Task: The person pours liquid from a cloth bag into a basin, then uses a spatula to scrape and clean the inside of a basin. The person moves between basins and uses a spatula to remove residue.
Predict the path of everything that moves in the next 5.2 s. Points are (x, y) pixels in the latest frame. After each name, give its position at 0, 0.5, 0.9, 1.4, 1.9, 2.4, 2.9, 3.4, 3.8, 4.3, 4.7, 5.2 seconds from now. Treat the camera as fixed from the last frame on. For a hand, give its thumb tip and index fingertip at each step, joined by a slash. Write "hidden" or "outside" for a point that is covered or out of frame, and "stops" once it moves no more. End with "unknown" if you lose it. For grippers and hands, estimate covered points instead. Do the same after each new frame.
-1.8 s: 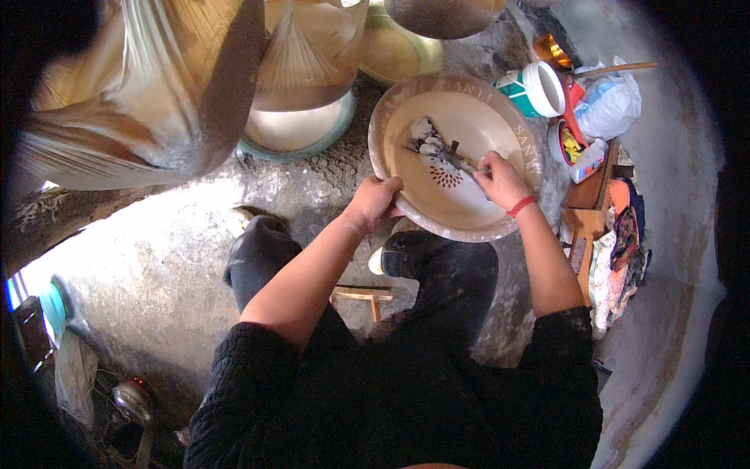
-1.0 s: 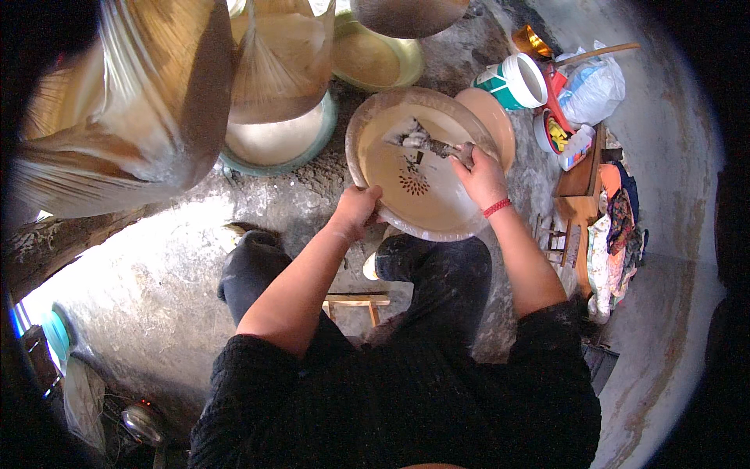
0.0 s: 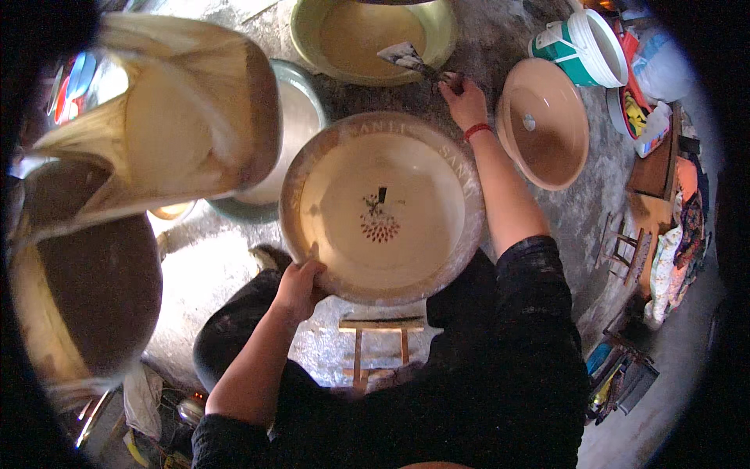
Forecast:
metal scraper spatula: (422, 66) (407, 40) (382, 40) (387, 34) (405, 30) (389, 36) (402, 39) (384, 41) (402, 38) (384, 38) (401, 41) (390, 37)
left hand: (317, 255)/(326, 260) (314, 263)/(317, 252) (312, 263)/(314, 254) (313, 264)/(313, 253) (312, 267)/(315, 257) (314, 266)/(313, 253) (314, 268)/(314, 256) (310, 266)/(314, 258) (310, 264)/(314, 257) stops
right hand: (440, 84)/(450, 81) (417, 54)/(425, 54) (395, 49)/(404, 45) (399, 44)/(408, 43) (393, 45)/(405, 42) (388, 48)/(393, 46) (387, 57)/(392, 57) (383, 55)/(381, 59) (386, 55)/(387, 57) (385, 51)/(383, 58) (392, 48)/(387, 53) (384, 54)/(385, 56)

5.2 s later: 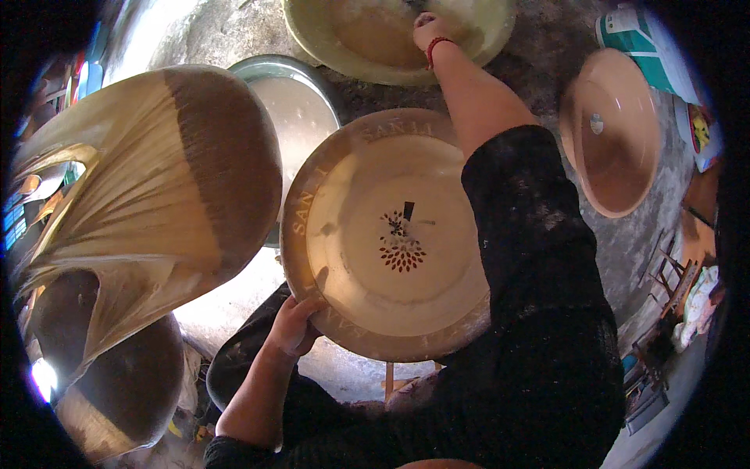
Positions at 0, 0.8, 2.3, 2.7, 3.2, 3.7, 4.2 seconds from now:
beige basin with printed flower pattern: (396, 234) (404, 235) (406, 239) (404, 236) (422, 285) (367, 412) (364, 363)
metal scraper spatula: (420, 8) (441, 15) (452, 18) (477, 49) (482, 363) outside (397, 447)
left hand: (327, 299)/(329, 277) (328, 307)/(333, 287) (325, 307)/(333, 283) (335, 300)/(344, 288) (346, 330)/(352, 312) (325, 416)/(328, 407) (316, 389)/(322, 374)
right hand: (414, 29)/(415, 31) (446, 27)/(450, 25) (468, 37)/(470, 39) (499, 87)/(503, 94) (491, 390)/(514, 374) outside (427, 450)/(429, 454)

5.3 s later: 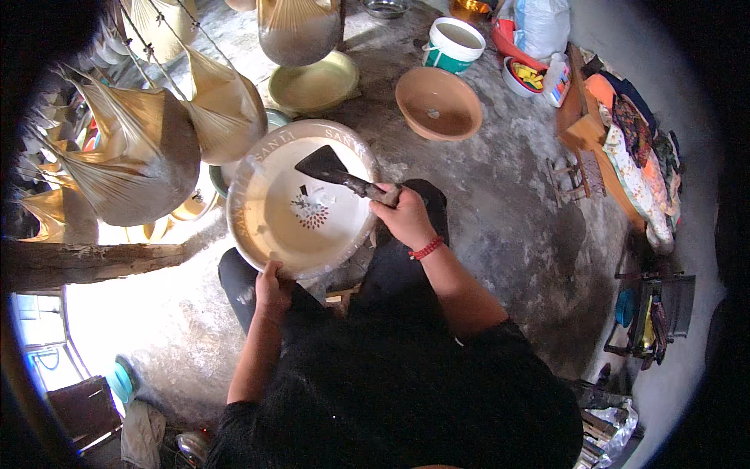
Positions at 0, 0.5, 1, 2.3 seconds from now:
beige basin with printed flower pattern: (304, 199) (311, 193) (310, 205) (314, 222)
metal scraper spatula: (345, 177) (350, 138) (358, 123) hidden
left hand: (278, 262)/(279, 258) (290, 252)/(292, 249) (297, 254)/(303, 250) (297, 266)/(304, 269)
right hand: (373, 203)/(377, 190) (373, 156)/(377, 145) (363, 127)/(369, 122) (452, 240)/(461, 240)

